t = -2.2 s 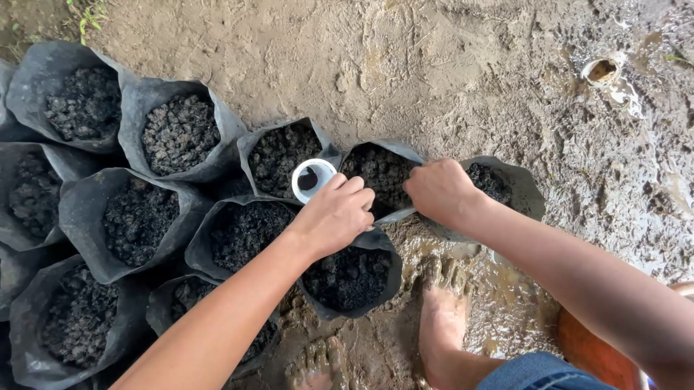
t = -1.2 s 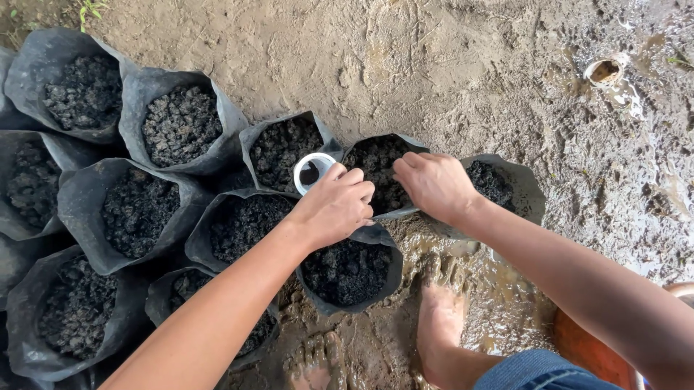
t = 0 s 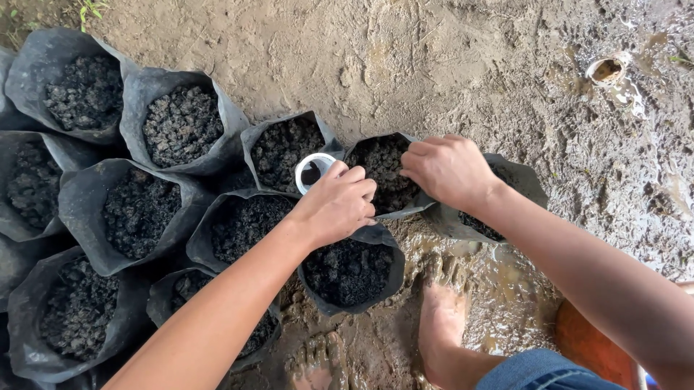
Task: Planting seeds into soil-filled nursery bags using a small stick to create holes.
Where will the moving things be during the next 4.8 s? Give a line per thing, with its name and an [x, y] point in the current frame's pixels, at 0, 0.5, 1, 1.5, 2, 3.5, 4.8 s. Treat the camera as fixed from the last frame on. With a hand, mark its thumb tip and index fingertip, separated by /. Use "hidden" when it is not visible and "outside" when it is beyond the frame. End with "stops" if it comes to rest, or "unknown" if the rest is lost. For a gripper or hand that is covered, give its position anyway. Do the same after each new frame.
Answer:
small thin wooden stick: hidden hidden hidden hidden [404, 161] [409, 157] [396, 175]
left hand: [374, 219]/[363, 213] [374, 220]/[365, 215] [386, 222]/[368, 219] [365, 215]/[354, 209] [376, 214]/[360, 201] [383, 170]/[374, 166] [386, 162]/[367, 165]
right hand: [400, 167]/[413, 169] [424, 176]/[433, 173] [398, 193]/[406, 195] [402, 177]/[412, 177] [412, 157]/[421, 161] [423, 154]/[430, 160] [407, 180]/[411, 189]

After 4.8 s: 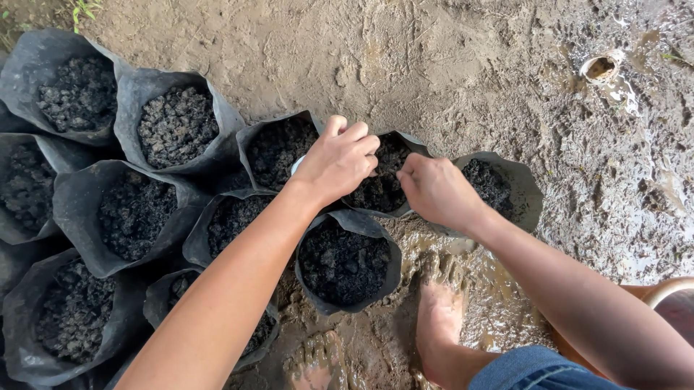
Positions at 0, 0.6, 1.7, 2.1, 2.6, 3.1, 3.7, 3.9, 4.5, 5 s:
small thin wooden stick: [391, 175] [404, 143] [393, 150] [397, 151] [376, 174] [384, 167] [393, 158] [405, 153] [383, 171] [393, 165]
left hand: [381, 163]/[362, 166] [372, 163]/[359, 157] [369, 144]/[359, 169] [364, 146]/[352, 156] [364, 149]/[348, 163] [356, 144]/[343, 156] [377, 154]/[366, 156] [386, 134]/[378, 149] [365, 152]/[358, 173] [364, 151]/[356, 163]
right hand: [402, 181]/[407, 190] [422, 151]/[426, 161] [408, 169]/[405, 173] [409, 170]/[406, 174] [386, 194]/[388, 193] [412, 172]/[415, 179] [406, 166]/[404, 173] [422, 158]/[415, 163] [391, 181]/[389, 188] [413, 178]/[418, 187]

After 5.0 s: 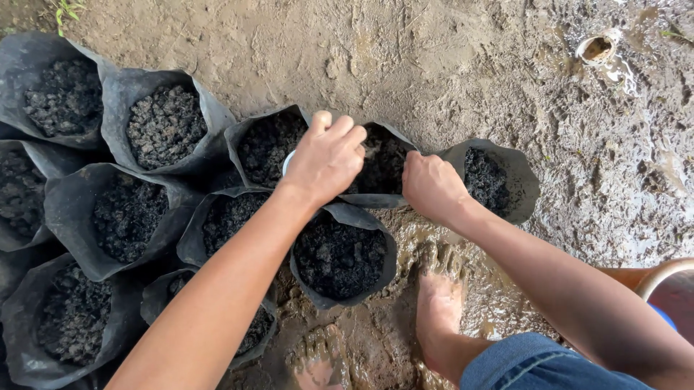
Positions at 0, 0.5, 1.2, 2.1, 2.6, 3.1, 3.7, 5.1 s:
small thin wooden stick: [389, 158] [398, 153] [401, 145] [373, 170] [397, 155] [382, 165] [391, 151] [394, 139]
left hand: [359, 144]/[351, 156] [357, 151]/[345, 154] [347, 145]/[333, 161] [358, 141]/[348, 160] [345, 145]/[337, 164] [350, 143]/[341, 165] [353, 140]/[346, 152] [340, 143]/[334, 141]
right hand: [410, 170]/[416, 179] [411, 166]/[418, 178] [411, 156]/[415, 160] [380, 190]/[379, 196] [400, 177]/[406, 187] [388, 185]/[396, 195] [402, 170]/[410, 187] [414, 141]/[416, 144]

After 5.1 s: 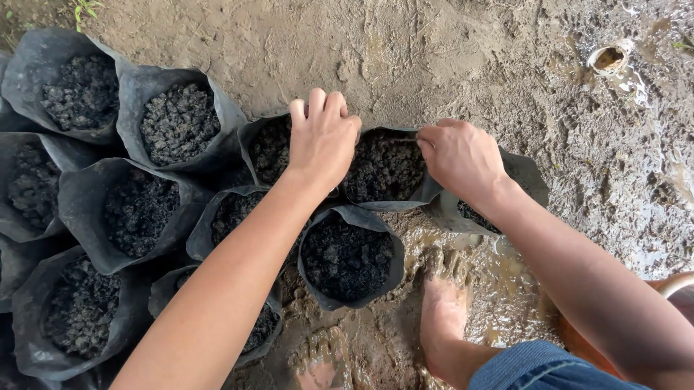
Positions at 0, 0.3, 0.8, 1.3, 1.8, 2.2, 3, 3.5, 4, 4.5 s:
small thin wooden stick: [403, 141] [406, 158] hidden hidden hidden hidden hidden hidden hidden hidden
left hand: [349, 144]/[344, 142] [364, 197]/[356, 184] [361, 208]/[356, 203] [365, 210]/[358, 205] [351, 204]/[343, 197] [359, 203]/[346, 197] [354, 199]/[345, 194] [355, 200]/[344, 196] [356, 199]/[344, 195] [348, 210]/[340, 177]
right hand: [423, 144]/[425, 146] [425, 158]/[425, 156] [418, 170]/[423, 171] [402, 195]/[404, 192] [414, 157]/[418, 156] [375, 175]/[380, 184] [371, 171]/[381, 177] [400, 143]/[407, 146] [396, 180]/[396, 179] [373, 148]/[384, 159]

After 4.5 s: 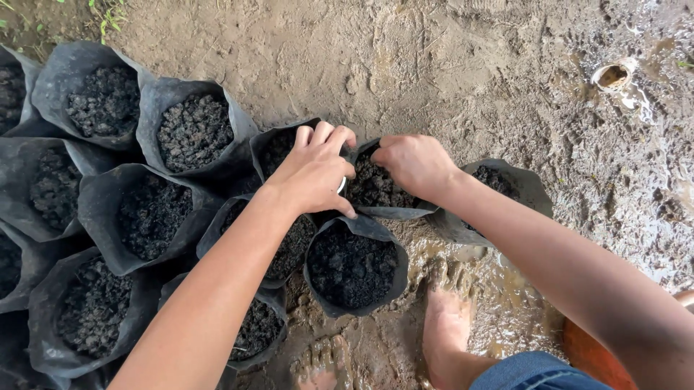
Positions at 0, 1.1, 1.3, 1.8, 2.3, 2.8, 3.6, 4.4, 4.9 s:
left hand: [353, 217]/[345, 184] [341, 177]/[340, 180] [345, 176]/[345, 177] [341, 173]/[348, 175] [341, 170]/[355, 163] [352, 168]/[369, 160] [364, 155]/[384, 149] [380, 143]/[401, 144] [373, 156]/[369, 164]
right hand: [378, 158]/[389, 168] [391, 170]/[393, 178] [404, 151]/[413, 161] [398, 167]/[397, 173] [396, 169]/[394, 175] [405, 165]/[405, 168] [418, 170]/[412, 167] [416, 157]/[425, 162] [431, 160]/[434, 166]

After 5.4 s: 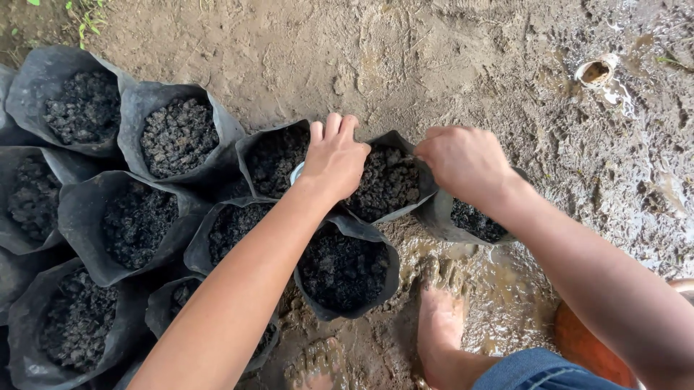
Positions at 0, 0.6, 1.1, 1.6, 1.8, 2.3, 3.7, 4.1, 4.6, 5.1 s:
small thin wooden stick: hidden [404, 180] [401, 182] [393, 166] [382, 165] [404, 162] [414, 161] [408, 166] [413, 169] [418, 171]
left hand: [355, 163]/[357, 165] [359, 171]/[360, 162] [367, 181]/[359, 177] [378, 176]/[373, 166] [361, 172]/[352, 168] [306, 171]/[298, 175] [314, 172]/[304, 177] [322, 170]/[324, 181] [414, 173]/[404, 172] [381, 161]/[379, 163]
right hand: [425, 154]/[432, 162] [411, 171]/[408, 171] [406, 171]/[407, 177] [410, 156]/[412, 161] [405, 160]/[411, 160] [402, 170]/[406, 170] [411, 171]/[413, 173] [427, 163]/[430, 163] [444, 165]/[445, 166] [437, 162]/[435, 165]

